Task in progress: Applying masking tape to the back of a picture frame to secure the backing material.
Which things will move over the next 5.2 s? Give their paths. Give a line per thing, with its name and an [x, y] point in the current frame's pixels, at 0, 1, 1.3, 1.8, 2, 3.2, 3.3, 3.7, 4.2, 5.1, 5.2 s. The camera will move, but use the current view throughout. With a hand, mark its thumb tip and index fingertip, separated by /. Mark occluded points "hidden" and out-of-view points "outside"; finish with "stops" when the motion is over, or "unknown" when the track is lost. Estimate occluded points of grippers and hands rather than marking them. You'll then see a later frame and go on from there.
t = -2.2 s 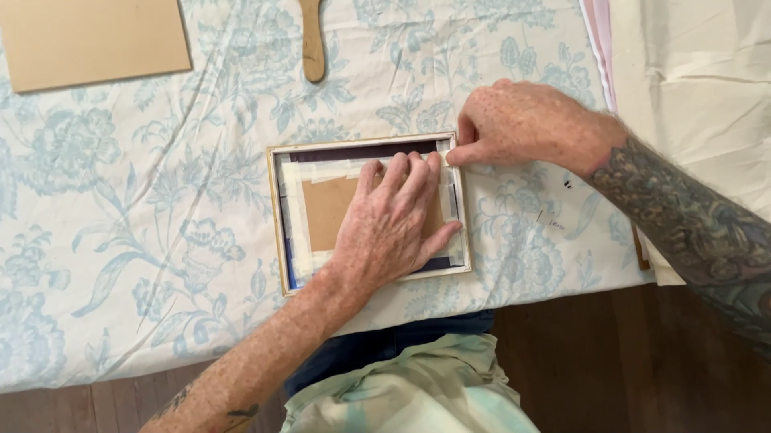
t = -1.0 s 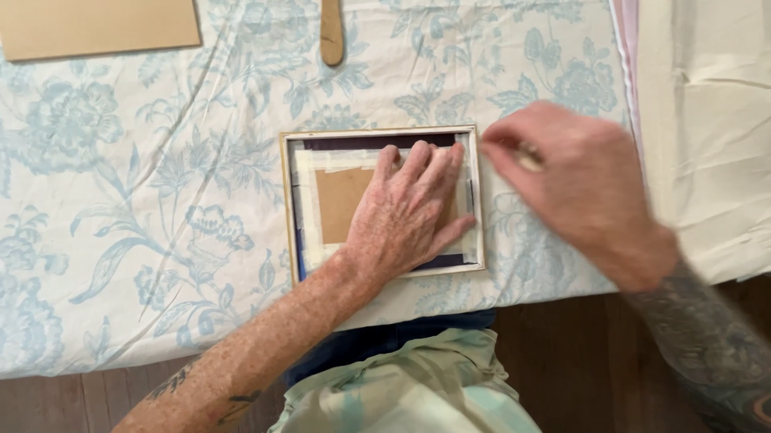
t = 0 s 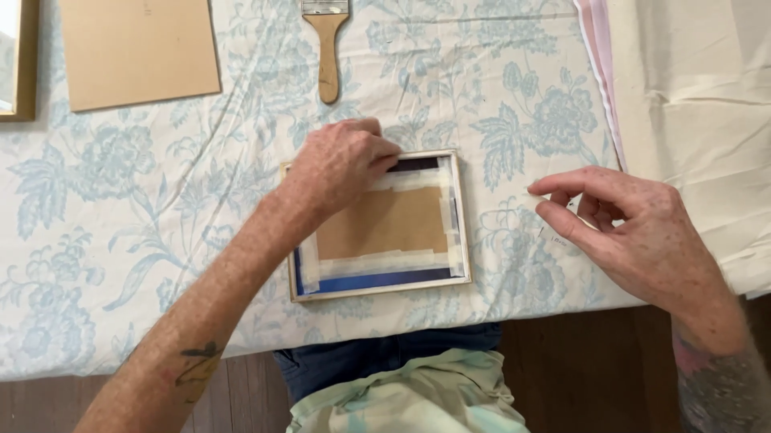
small picture frame with taped backing: [377, 226] [349, 245] stops
roll of masking tape: [595, 221] [429, 189] [443, 186] [471, 171] [486, 185] [455, 175] stops
left hand: [398, 159]/[393, 158] [388, 170]/[382, 141] [395, 157]/[394, 130] [341, 137]/[338, 130] [331, 165]/[333, 164] [297, 168]/[308, 169] [299, 168]/[309, 168] [297, 169]/[307, 170] [299, 167]/[307, 169] [292, 171]/[307, 172] [293, 170]/[306, 172]
right hand: [545, 217]/[535, 195] [393, 185]/[365, 151] [419, 173]/[409, 93] [470, 171]/[426, 127] [465, 183]/[436, 162] [379, 179]/[427, 178] [380, 180]/[424, 179] [381, 176]/[423, 172] stops

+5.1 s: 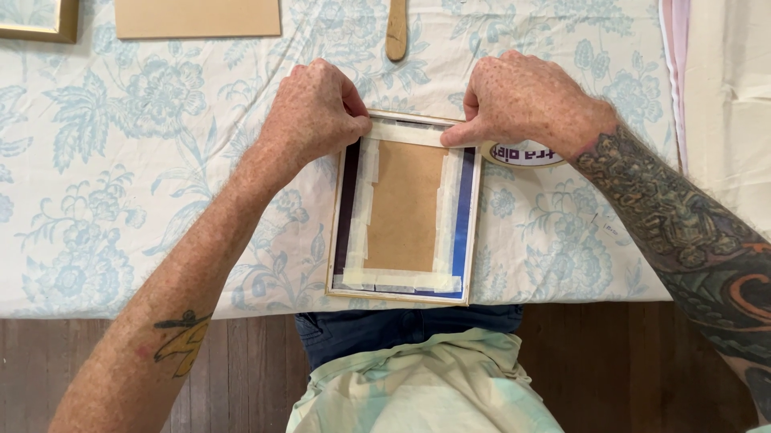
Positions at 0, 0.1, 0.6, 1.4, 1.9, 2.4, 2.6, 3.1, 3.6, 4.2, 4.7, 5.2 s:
left hand: [350, 124]/[365, 127] [351, 123]/[364, 127] [350, 124]/[364, 128] [357, 125]/[362, 122] [349, 121]/[361, 123] [344, 120]/[361, 124] [343, 120]/[359, 123] [344, 120]/[358, 124] [341, 120]/[360, 126] [349, 121]/[361, 123] [348, 116]/[355, 110] [404, 182]/[384, 130]

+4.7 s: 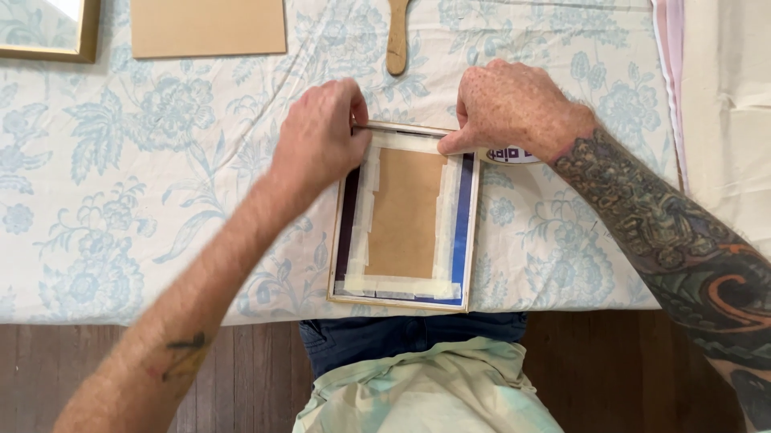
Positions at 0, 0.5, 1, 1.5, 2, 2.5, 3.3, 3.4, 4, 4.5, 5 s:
roll of masking tape: [516, 147] [517, 152] [528, 150] [541, 147] [546, 148] [537, 145] [544, 147] [544, 146] [544, 148] [542, 147] [540, 142]
left hand: [350, 127]/[357, 122] [404, 191]/[384, 141] [428, 206]/[393, 134] [446, 219]/[399, 131] [442, 218]/[395, 134] [439, 215]/[395, 133] [421, 201]/[396, 136] [420, 202]/[396, 136] [420, 202]/[396, 135] [419, 203]/[396, 136] [431, 207]/[398, 134]
right hand: [444, 146]/[479, 142] [448, 147]/[484, 144] [448, 146]/[493, 149] [466, 147]/[491, 162] [466, 150]/[501, 165] [467, 150]/[497, 164] [466, 153]/[499, 166] [463, 154]/[496, 167] [462, 155]/[501, 169] [464, 153]/[499, 167] [461, 156]/[516, 148]

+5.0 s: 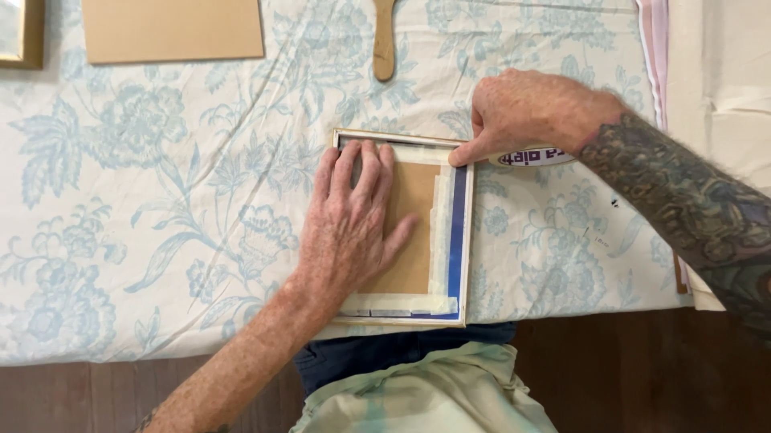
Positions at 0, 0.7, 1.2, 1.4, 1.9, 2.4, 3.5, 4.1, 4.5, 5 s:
roll of masking tape: [532, 150] [529, 151] [521, 152] [530, 162] hidden hidden [624, 206] [630, 211] [614, 202] [500, 222]
left hand: [421, 218]/[385, 143] [422, 215]/[386, 146] [417, 199]/[421, 177] [449, 201]/[451, 164] [445, 197]/[451, 150] [449, 199]/[450, 150] [448, 205]/[460, 145] [455, 208]/[459, 150] [453, 202]/[462, 153] [543, 293]/[506, 223]
right hand: [450, 164]/[508, 156] [449, 164]/[509, 149] [449, 161]/[507, 140] [452, 163]/[486, 156] [466, 153]/[479, 153] [463, 157]/[470, 157] [576, 179]/[581, 176] [583, 180]/[589, 179] [609, 163]/[605, 157] [524, 224]/[539, 191]

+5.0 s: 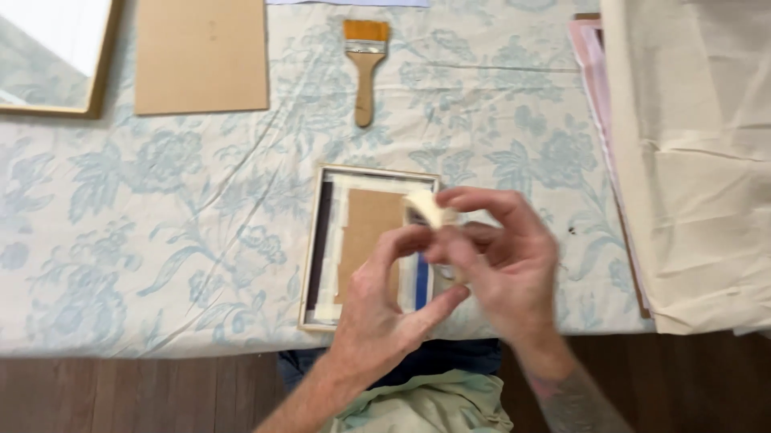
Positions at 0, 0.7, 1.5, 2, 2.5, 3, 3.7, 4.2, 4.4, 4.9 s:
roll of masking tape: [434, 235] [301, 303] [163, 237] stops
left hand: [463, 291]/[437, 235] [303, 365]/[289, 307] [341, 339]/[326, 294] [330, 326]/[319, 300] [325, 330]/[309, 321] [316, 327]/[312, 320] [328, 329]/[322, 310] [332, 331]/[328, 308] [326, 331]/[334, 317] [338, 336]/[340, 319]
right hand: [443, 232]/[450, 205] [297, 268]/[305, 228] [363, 307]/[333, 287] [325, 293]/[341, 296] [341, 286]/[344, 287] [342, 274]/[345, 273] [346, 190]/[349, 194] [352, 273]/[355, 277] [404, 316]/[417, 314] [421, 322]/[428, 322]

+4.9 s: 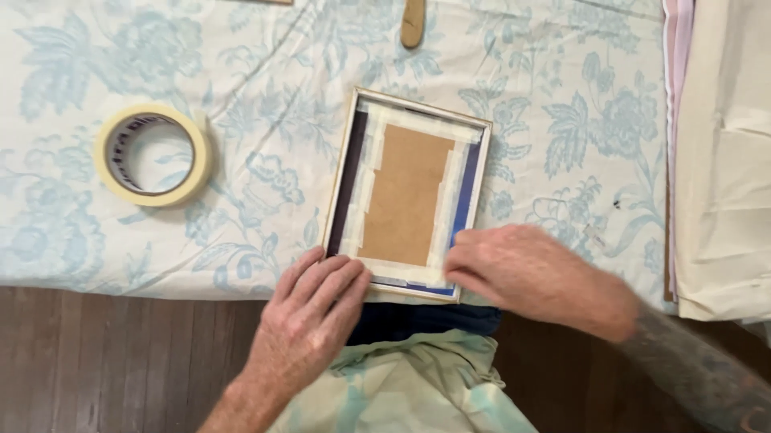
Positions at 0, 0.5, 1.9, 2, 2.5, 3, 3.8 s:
small picture frame with taped backing: [407, 195] [405, 207] [436, 179] [435, 182] [428, 186] [64, 137] outside
left hand: [363, 289]/[368, 271] [421, 353]/[388, 295] [368, 193]/[352, 143] [418, 217]/[419, 156] [369, 209]/[331, 154] outside outside
right hand: [451, 282]/[455, 282] [442, 132]/[433, 108] [525, 195]/[529, 156] [497, 199]/[494, 156] [514, 214]/[527, 165] [221, 155]/[223, 63] outside

